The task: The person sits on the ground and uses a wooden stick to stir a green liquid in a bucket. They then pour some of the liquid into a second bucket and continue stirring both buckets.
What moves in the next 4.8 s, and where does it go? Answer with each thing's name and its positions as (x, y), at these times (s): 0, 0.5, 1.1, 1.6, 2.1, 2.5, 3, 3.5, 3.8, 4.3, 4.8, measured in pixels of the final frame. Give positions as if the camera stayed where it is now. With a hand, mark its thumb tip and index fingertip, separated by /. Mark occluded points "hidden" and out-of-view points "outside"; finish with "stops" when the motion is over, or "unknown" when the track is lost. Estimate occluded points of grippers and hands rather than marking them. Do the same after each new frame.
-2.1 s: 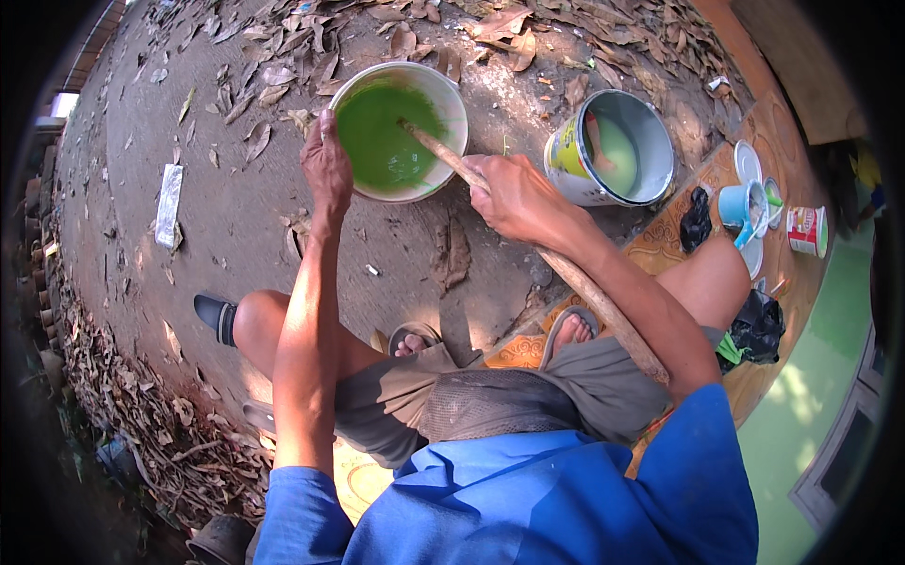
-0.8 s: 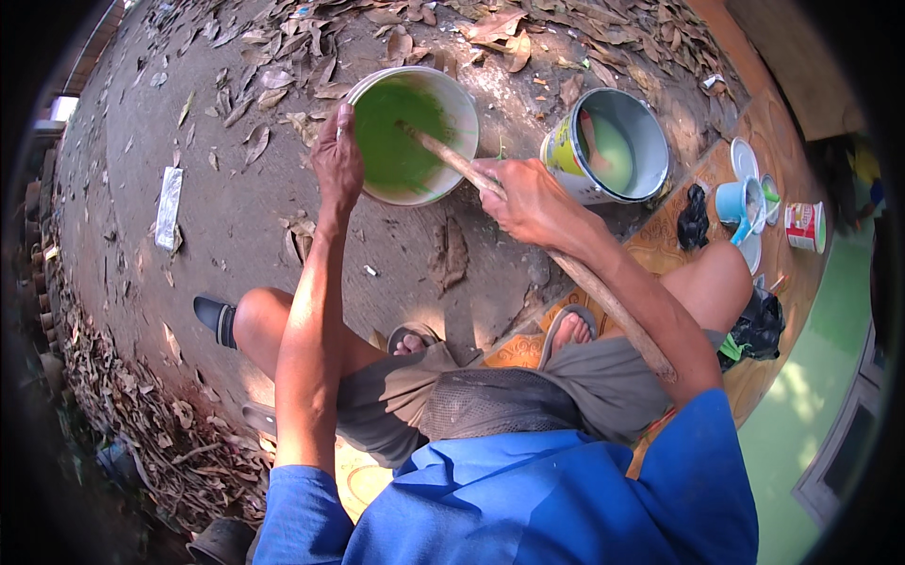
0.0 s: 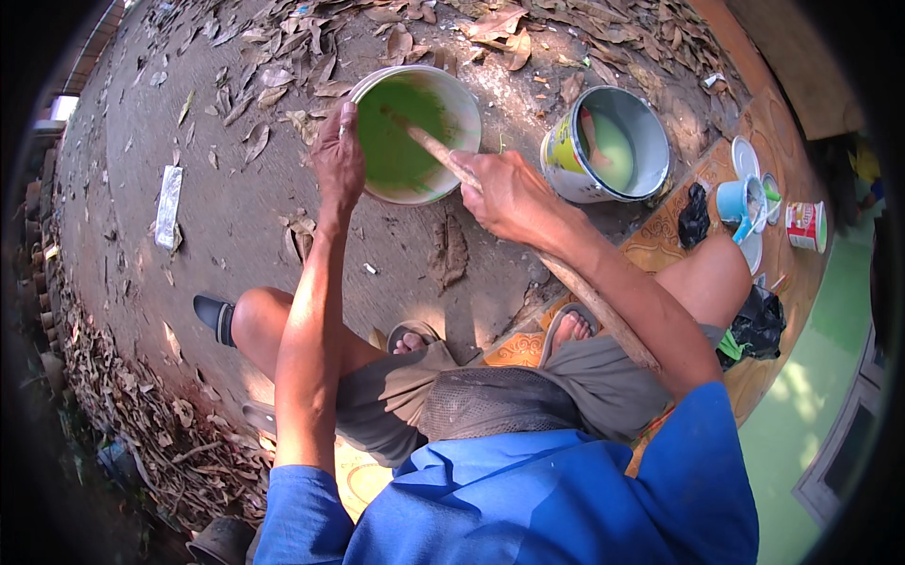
white bucket with red label: (412, 134) (413, 134) (418, 136) (418, 138) (419, 135) (422, 134) (414, 132) (378, 128) (367, 133) (354, 136) (354, 136)
long wooden stick: (534, 243) (541, 238) (577, 217) (574, 246) (600, 210) (576, 220) (581, 212) (523, 96) (476, 113) stops
left hand: (350, 106)/(357, 98) (348, 105)/(356, 99) (358, 107)/(362, 95) (360, 106)/(364, 97) (360, 104)/(364, 95) (361, 103)/(366, 97) (353, 102)/(361, 97) (306, 128)/(316, 121) (290, 147)/(287, 152) (408, 426)/(398, 409) (396, 426)/(395, 425)
right hand: (470, 191)/(456, 161) (481, 193)/(472, 165) (492, 177)/(481, 168) (498, 205)/(487, 196) (520, 160)/(509, 151) (496, 179)/(483, 165) (490, 168)/(473, 163) (470, 131)/(457, 114) (488, 216)/(491, 213) (548, 410)/(565, 401) (541, 419)/(553, 416)

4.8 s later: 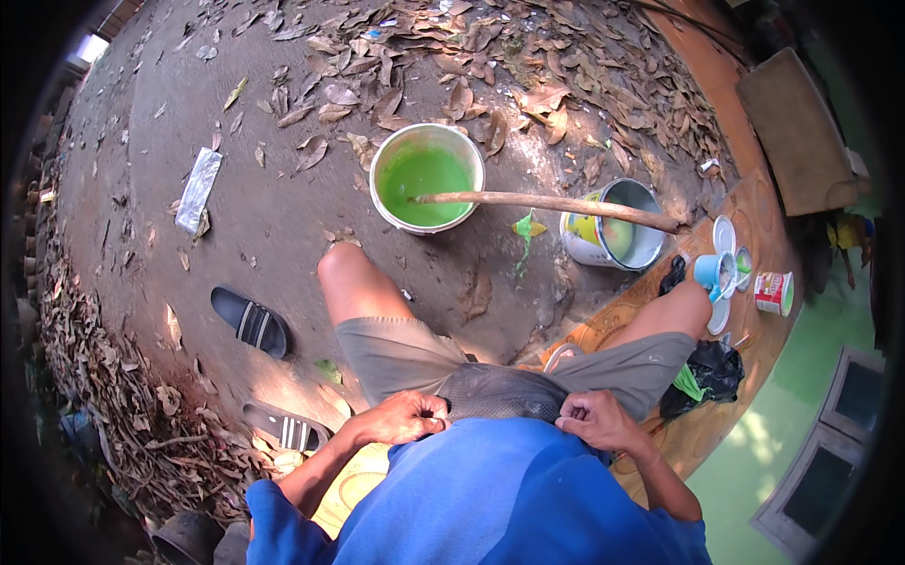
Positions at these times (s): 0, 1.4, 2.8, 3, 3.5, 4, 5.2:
white bucket with red label: (426, 179) (427, 179) (451, 181) (446, 182) (453, 181) (444, 179) (450, 185)
long wooden stick: (552, 203) (574, 187) (588, 224) (580, 213) (573, 211) (566, 219) (584, 212)
left hand: (440, 428)/(436, 428) (400, 210)/(407, 212) (426, 208)/(404, 179) (424, 208)/(403, 180) (426, 205)/(407, 180) (416, 208)/(404, 185) (428, 214)/(401, 180)
right hand: (559, 424)/(566, 423) (537, 189)/(523, 175) (578, 224)/(562, 211) (564, 218)/(550, 202) (552, 218)/(538, 202) (550, 220)/(532, 205) (574, 216)/(563, 202)

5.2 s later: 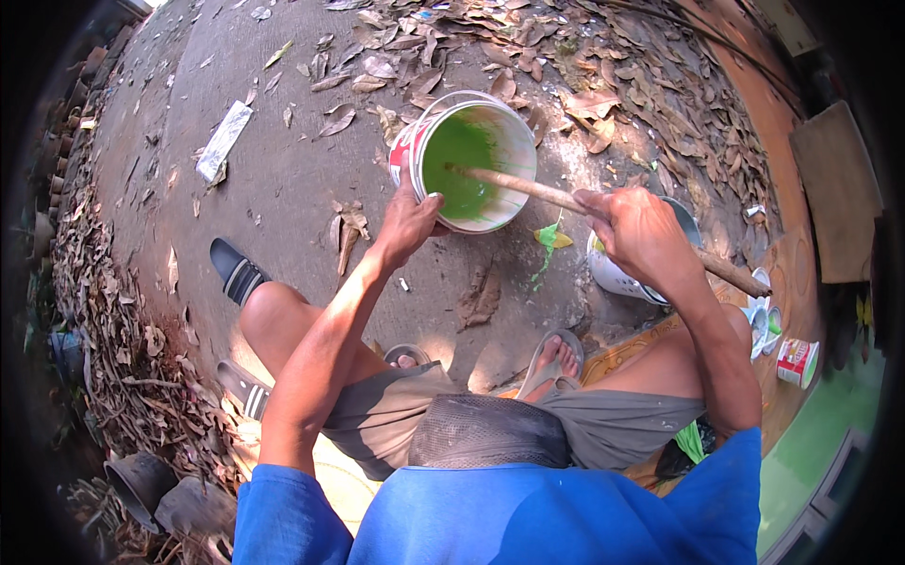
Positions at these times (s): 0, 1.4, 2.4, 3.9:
white bucket with red label: (465, 165) (470, 161) (468, 159) (420, 149)
long wooden stick: (615, 218) (617, 217) (614, 227) (584, 182)
left hand: (438, 195)/(416, 155) (456, 198)/(414, 152) (453, 193)/(419, 149) (398, 181)/(393, 180)
right hand: (601, 218)/(590, 201) (607, 219)/(604, 197) (602, 226)/(598, 209) (560, 180)/(556, 166)

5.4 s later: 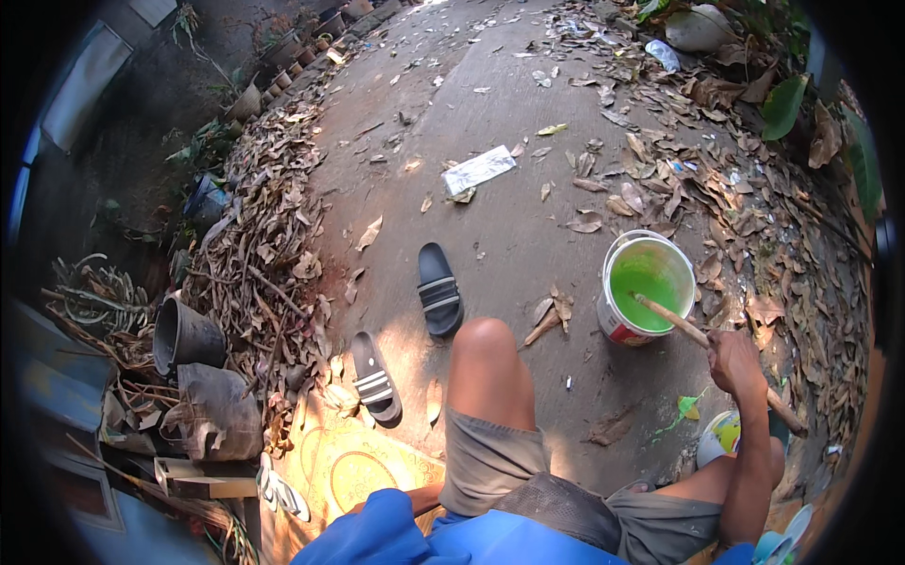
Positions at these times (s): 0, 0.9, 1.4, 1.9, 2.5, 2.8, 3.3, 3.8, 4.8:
white bucket with red label: (646, 288) (646, 288) (640, 284) (665, 302) (674, 312) (676, 315) (673, 312) (678, 316) (684, 323)
long wooden stick: (725, 357) (736, 361) (729, 368) (750, 388) (735, 395) (747, 407) (737, 412) (761, 412) (753, 412)
left hand: (489, 444)/(485, 443) (463, 357)/(456, 356) (622, 234)/(610, 244) (659, 252)/(663, 259) (677, 260)/(680, 266) (671, 261)/(672, 266) (671, 259)/(669, 264) (679, 268)/(680, 273) (691, 279)/(692, 277)
right hand: (716, 352)/(717, 345) (710, 344)/(712, 330) (705, 350)/(708, 338) (739, 373)/(739, 358) (724, 385)/(723, 369) (733, 385)/(730, 381) (720, 398)/(720, 380) (747, 399)/(747, 387) (745, 400)/(742, 392)

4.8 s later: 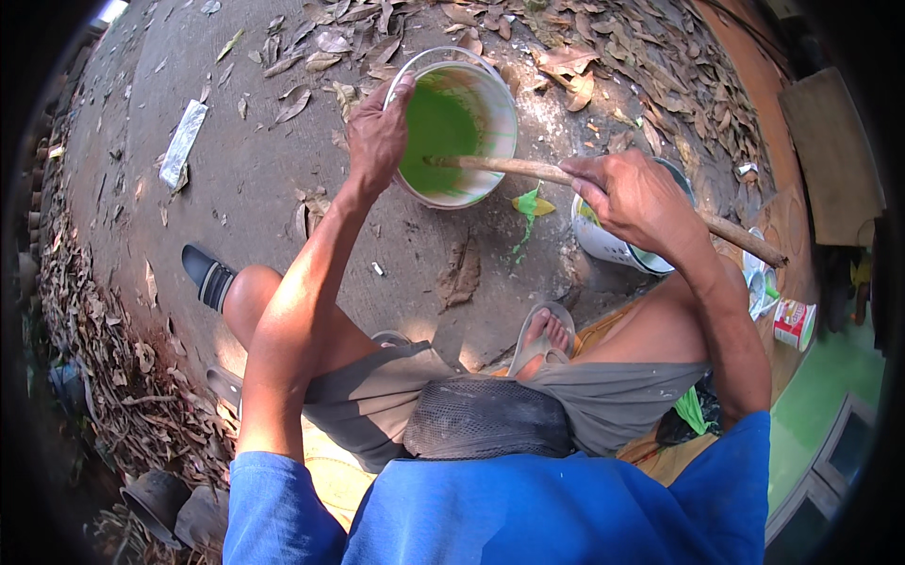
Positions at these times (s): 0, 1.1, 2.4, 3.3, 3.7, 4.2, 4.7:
long wooden stick: (612, 188) (612, 185) (602, 195) (634, 182) (604, 176) (628, 191) (634, 164)
left hand: (411, 81)/(417, 78) (404, 79)/(414, 80) (393, 81)/(405, 84) (387, 77)/(400, 82) (387, 78)/(400, 82) (393, 78)/(407, 84) (381, 80)/(386, 79)
right hand: (589, 181)/(579, 170) (583, 172)/(575, 163) (553, 174)/(544, 157) (585, 160)/(575, 148) (564, 166)/(556, 155) (576, 176)/(573, 163) (577, 154)/(570, 141)

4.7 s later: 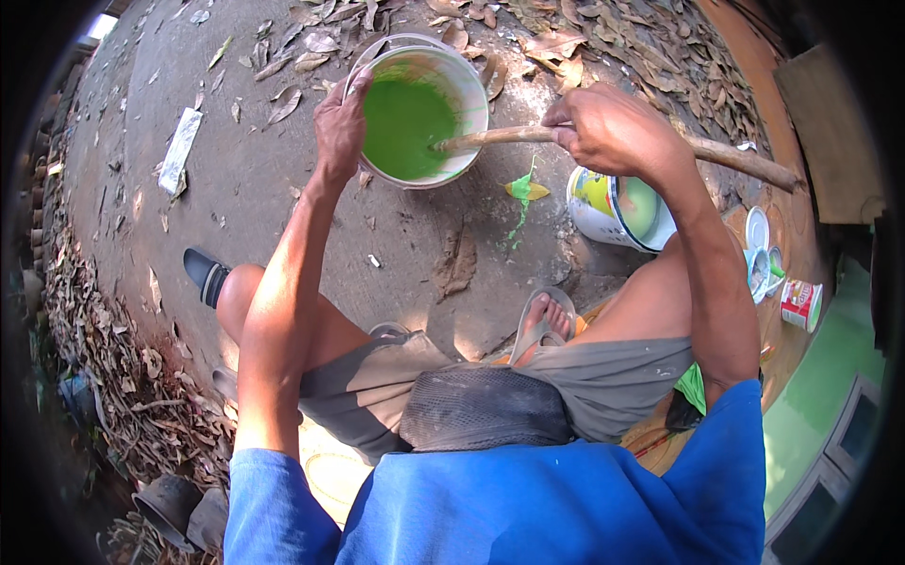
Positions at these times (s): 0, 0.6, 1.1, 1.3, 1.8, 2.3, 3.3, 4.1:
white bucket with red label: (417, 114) (368, 127) stops
long wooden stick: (622, 140) (499, 38) (487, 30) stops
grey bucket with yellow label: (626, 201) (626, 201) (626, 201) (626, 201) (626, 201) (653, 190) (644, 195) (641, 194)
paintbrush with red-tipped handle: hidden (628, 187) (628, 187) (628, 187) (628, 187) (628, 187) (651, 191) (667, 214)
left hand: (364, 74)/(370, 74) (300, 119)/(313, 129) (383, 82)/(361, 59) (485, 80)/(466, 52) (570, 178)/(559, 177) (597, 196)/(571, 190) (568, 231)/(559, 229) (620, 207)/(576, 176)
right hand: (560, 131)/(554, 119) (449, 39)/(449, 23) (707, 231)/(707, 227) (670, 259)/(666, 258) (661, 259)/(657, 262) (679, 236)/(689, 243) (661, 186)/(671, 198) (696, 219)/(694, 237)

